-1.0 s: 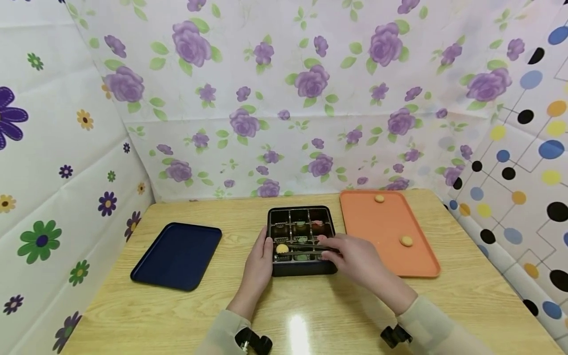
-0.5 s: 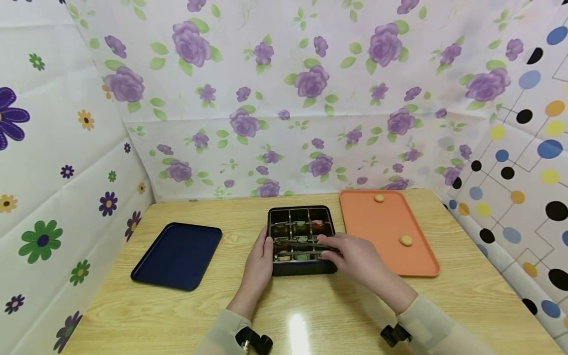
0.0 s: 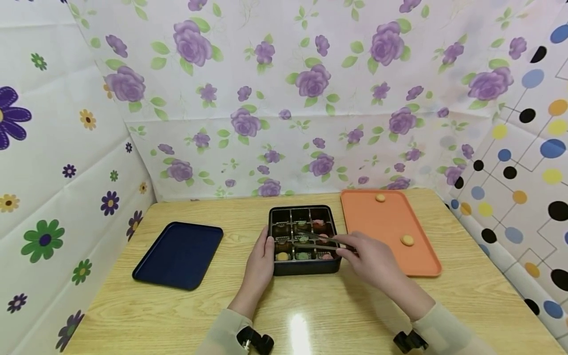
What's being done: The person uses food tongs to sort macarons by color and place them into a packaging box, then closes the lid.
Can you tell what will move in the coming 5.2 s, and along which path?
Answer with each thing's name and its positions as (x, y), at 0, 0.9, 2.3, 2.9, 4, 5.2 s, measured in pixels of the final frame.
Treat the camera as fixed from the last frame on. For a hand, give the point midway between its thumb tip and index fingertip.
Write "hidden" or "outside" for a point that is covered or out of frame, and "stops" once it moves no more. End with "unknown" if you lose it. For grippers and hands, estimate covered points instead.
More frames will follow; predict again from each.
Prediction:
metal food tongs: (321, 244) (356, 233) (407, 237) (420, 241) (434, 248) (435, 253)
right hand: (330, 243) (364, 237) (409, 242) (422, 245) (437, 253) (439, 255)

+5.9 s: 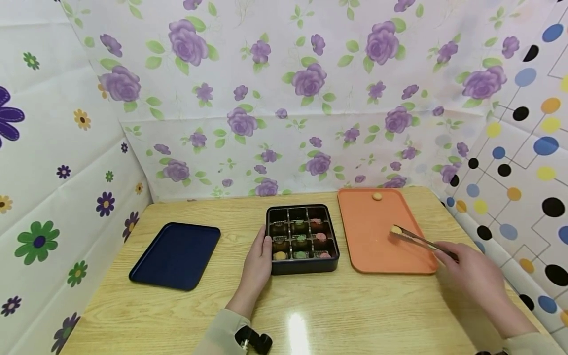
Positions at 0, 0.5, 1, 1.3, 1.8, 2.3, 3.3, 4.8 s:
metal food tongs: (424, 243) (413, 236) (398, 228) (389, 226) (371, 223) (351, 224) (315, 228) (302, 231)
yellow macaron: (396, 230) (384, 224) (370, 217) (361, 215) (343, 214) (322, 218) (290, 227) (278, 230)
right hand: (426, 246) (414, 240) (399, 232) (392, 229) (375, 227) (354, 227) (322, 230) (308, 232)

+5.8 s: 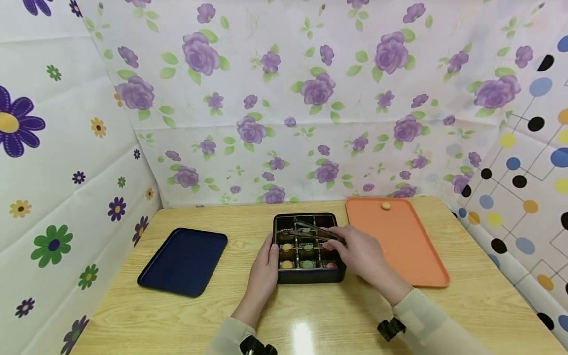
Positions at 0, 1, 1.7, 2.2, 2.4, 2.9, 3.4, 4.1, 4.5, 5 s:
metal food tongs: (312, 232) (348, 220) (377, 214) (389, 213) (395, 214) (407, 211) (409, 212) (408, 211) (405, 212) (403, 212)
right hand: (325, 233) (351, 224) (379, 223) (391, 220) (395, 220) (409, 218) (413, 218) (411, 216) stops

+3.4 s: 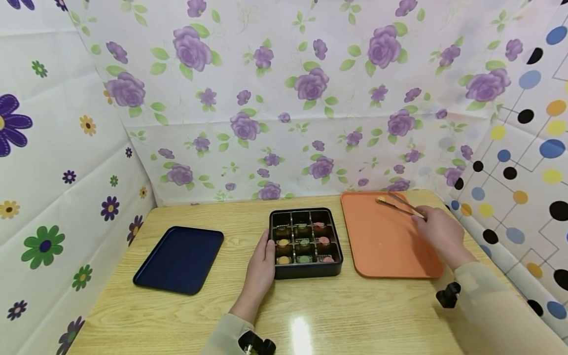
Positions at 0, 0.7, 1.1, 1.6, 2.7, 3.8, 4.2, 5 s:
metal food tongs: (403, 206) (402, 205) (400, 207) (398, 206) (399, 208) (393, 205) (380, 202) (345, 206)
yellow macaron: (381, 199) (381, 199) (381, 199) (379, 199) (379, 201) (374, 197) (360, 194) (322, 200)
right hand: (407, 212) (406, 210) (403, 211) (402, 211) (401, 212) (395, 211) (383, 209) (349, 211)

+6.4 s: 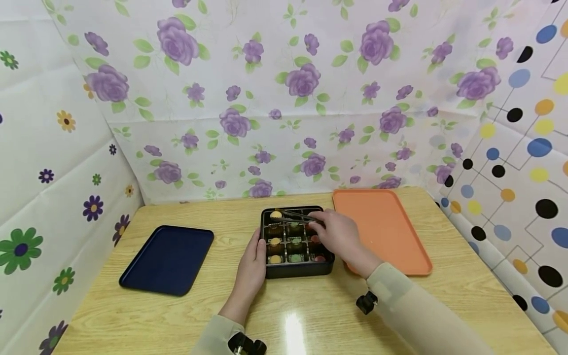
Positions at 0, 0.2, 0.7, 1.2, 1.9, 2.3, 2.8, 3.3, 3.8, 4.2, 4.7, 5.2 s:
metal food tongs: (299, 217) (297, 217) (297, 217) (297, 216) (312, 214) (326, 214) (348, 212) (369, 214) (390, 215) (407, 213) (425, 217) (436, 225)
yellow macaron: (276, 214) (274, 216) (275, 215) (274, 230) stops
right hand: (304, 219) (303, 220) (302, 219) (304, 219) (318, 218) (327, 219) (348, 218) (370, 222) (391, 223) (408, 221) (426, 223) (437, 233)

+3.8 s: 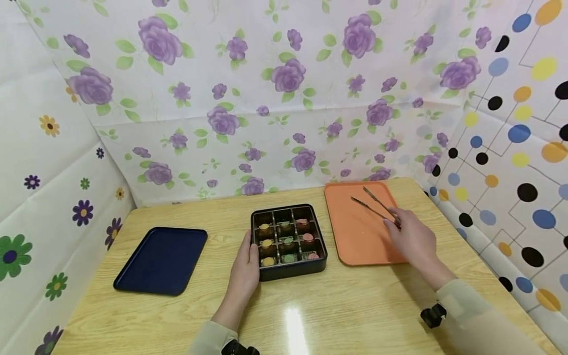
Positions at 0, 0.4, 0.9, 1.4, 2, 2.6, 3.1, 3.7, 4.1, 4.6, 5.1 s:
metal food tongs: (378, 207) (395, 204) (413, 207) (423, 215) (425, 217) (428, 220) (427, 221) (430, 227) stops
right hand: (380, 215) (397, 212) (415, 213) (426, 222) (426, 230) (428, 236) (424, 224) (381, 213) (358, 213) (342, 220) (333, 223)

